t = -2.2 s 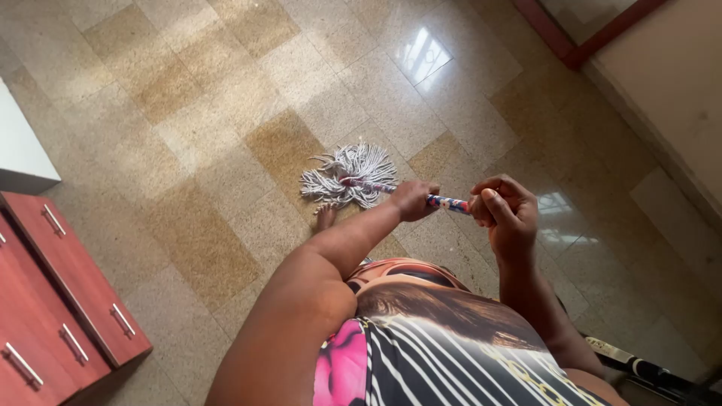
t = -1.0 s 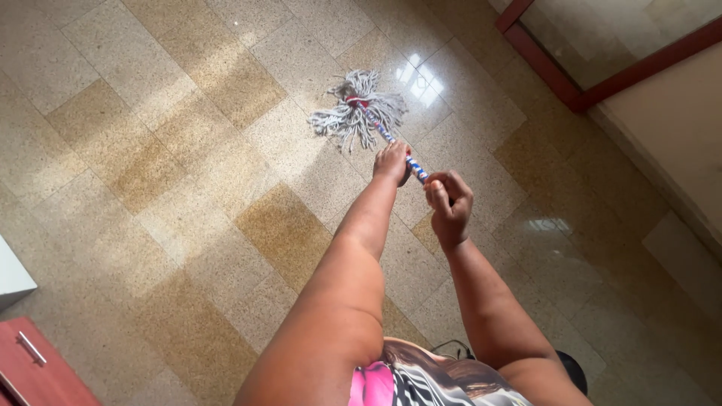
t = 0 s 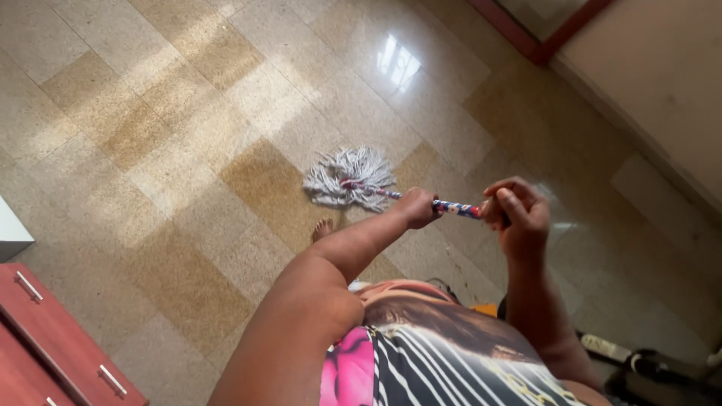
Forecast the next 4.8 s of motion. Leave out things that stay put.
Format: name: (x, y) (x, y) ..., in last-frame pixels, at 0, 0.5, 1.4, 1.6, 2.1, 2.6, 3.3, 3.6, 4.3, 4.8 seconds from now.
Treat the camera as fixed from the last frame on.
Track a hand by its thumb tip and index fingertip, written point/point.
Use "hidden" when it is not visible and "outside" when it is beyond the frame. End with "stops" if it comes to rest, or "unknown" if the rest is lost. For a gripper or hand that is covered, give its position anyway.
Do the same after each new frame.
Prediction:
string mop with patterned handle: (352, 184) (364, 196) (366, 21) outside (367, 9) (389, 112) (375, 150) (358, 88) (372, 5) (358, 23)
left hand: (440, 212)/(434, 208) (444, 204)/(441, 199) (407, 74)/(399, 71) (398, 51)/(395, 42) (420, 68)/(409, 70) (457, 170)/(447, 164) (436, 179)/(425, 184) (411, 130)/(404, 136) (427, 59)/(419, 59) (434, 85)/(422, 87)
right hand: (504, 191)/(490, 195) (515, 198)/(504, 202) (419, 45)/(416, 52) (412, 6)/(407, 12) (427, 40)/(421, 45) (501, 152)/(490, 158) (462, 189)/(455, 191) (423, 130)/(419, 133) (447, 27)/(441, 35) (469, 46)/(461, 49)

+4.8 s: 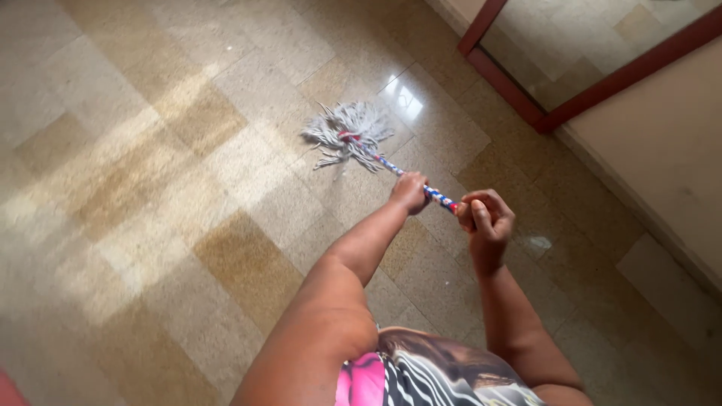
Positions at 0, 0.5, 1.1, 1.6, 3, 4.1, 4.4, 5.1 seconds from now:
string mop with patterned handle: (353, 140) (375, 264) (379, 237) (413, 181) (369, 255) (330, 162) (331, 153) (326, 185)
left hand: (437, 191)/(424, 191) (474, 277)/(462, 272) (453, 248)/(444, 251) (476, 214)/(470, 217) (459, 254)/(449, 252) (411, 183)/(406, 186) (404, 167)/(400, 168) (405, 192)/(399, 196)
right hand: (476, 201)/(466, 201) (539, 299)/(523, 300) (493, 285)/(485, 287) (531, 252)/(520, 254) (521, 269)/(508, 273) (447, 202)/(440, 207) (433, 170)/(427, 176) (436, 214)/(432, 221)

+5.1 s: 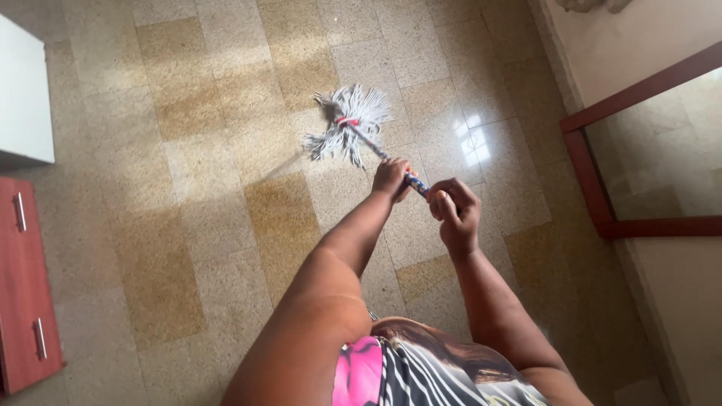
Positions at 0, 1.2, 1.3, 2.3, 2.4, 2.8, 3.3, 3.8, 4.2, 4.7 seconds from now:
string mop with patterned handle: (351, 125) (257, 202) (260, 193) (253, 93) (244, 97) (187, 127) (154, 159) (194, 108) (197, 61) (177, 20)
left hand: (415, 174)/(408, 175) (348, 208)/(345, 210) (346, 203)/(344, 204) (318, 140)/(319, 143) (317, 145)/(312, 145) (291, 162)/(284, 162) (275, 175)/(273, 177) (293, 142)/(292, 145) (282, 117)/(283, 115) (264, 86)/(261, 88)
right hand: (439, 190)/(432, 195) (342, 223)/(341, 230) (339, 217)/(338, 225) (296, 147)/(295, 151) (290, 152)/(289, 157) (253, 157)/(253, 165) (224, 160)/(220, 165) (251, 141)/(254, 150) (238, 95)/(241, 105) (220, 56)/(222, 68)

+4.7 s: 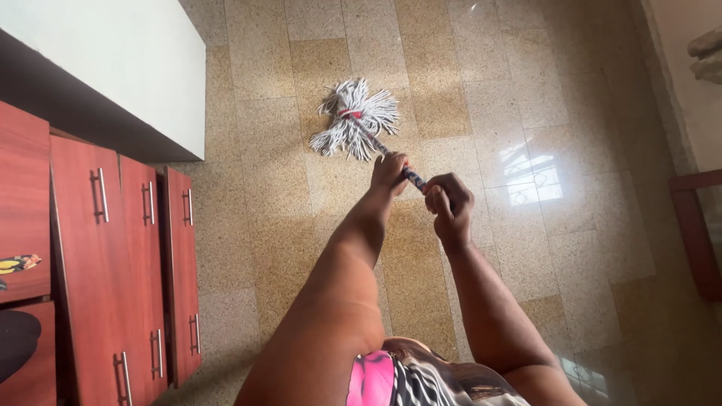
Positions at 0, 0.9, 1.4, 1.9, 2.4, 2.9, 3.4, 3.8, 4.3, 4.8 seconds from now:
string mop with patterned handle: (355, 120) (296, 267) (306, 194) (295, 62) (296, 19) (280, 110) (278, 283) (252, 262) (213, 147) (220, 62)
left hand: (409, 169)/(406, 172) (396, 274)/(389, 270) (389, 216)/(382, 224) (375, 113)/(371, 114) (367, 78)/(365, 79) (369, 143)/(359, 148) (371, 249)/(364, 253) (332, 243)/(331, 240) (286, 169)/(286, 170) (294, 107)/(290, 109)
right hand: (435, 183)/(429, 190) (432, 300)/(420, 302) (415, 250)/(404, 256) (399, 107)/(391, 118) (382, 51)/(377, 63) (387, 127)/(380, 138) (391, 269)/(386, 271) (345, 295)/(343, 294) (279, 192)/(280, 197) (282, 102)/(282, 109)

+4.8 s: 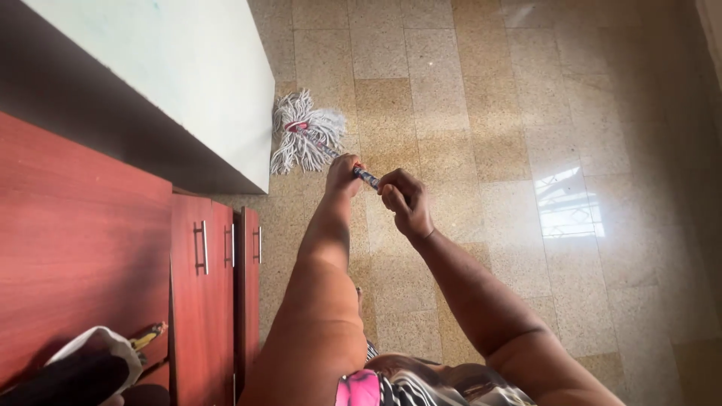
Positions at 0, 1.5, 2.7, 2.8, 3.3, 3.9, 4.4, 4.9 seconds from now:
string mop with patterned handle: (305, 131) (380, 352) (365, 151) (375, 172) (394, 310) (413, 387) (386, 231) (372, 140)
left hand: (363, 165)/(358, 167) (453, 313)/(450, 311) (444, 194)/(434, 196) (454, 214)/(444, 216) (474, 309)/(461, 304) (461, 364)/(470, 352) (437, 236)/(437, 231) (420, 165)/(419, 161)
right hand: (385, 184)/(381, 189) (552, 385)/(537, 379) (502, 212)/(493, 215) (520, 232)/(508, 235) (563, 355)/(549, 358) outside (488, 286)/(485, 287) (444, 165)/(442, 170)

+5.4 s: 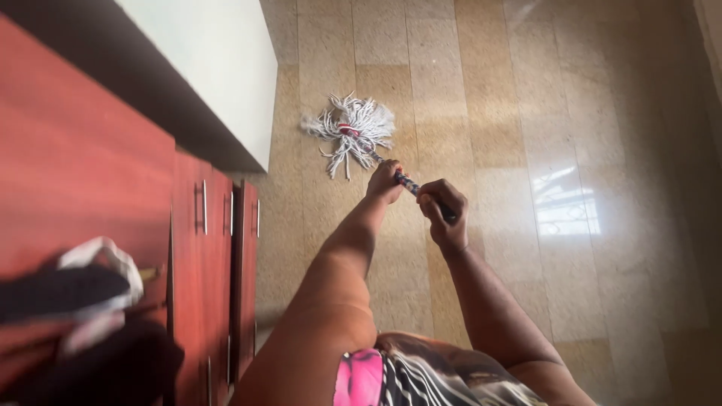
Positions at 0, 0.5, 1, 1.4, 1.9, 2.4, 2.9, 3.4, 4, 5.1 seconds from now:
string mop with patterned handle: (352, 133) (373, 323) (357, 357) (328, 197) (327, 117) (314, 191) (334, 359) outside (353, 316) (397, 165)
left hand: (409, 175)/(399, 173) (446, 317)/(438, 316) (426, 330)/(417, 334) (388, 218)/(382, 222) (380, 167)/(369, 161) (380, 229)/(374, 231) (419, 351)/(408, 348) outside/(424, 400) (412, 307)/(410, 295) (432, 211)/(431, 208)
right hand: (426, 194)/(423, 197) (515, 401)/(507, 398) outside (410, 278)/(408, 278) (371, 187)/(373, 187) (383, 276)/(382, 273) outside outside (418, 387)/(413, 373) (451, 247)/(450, 246)

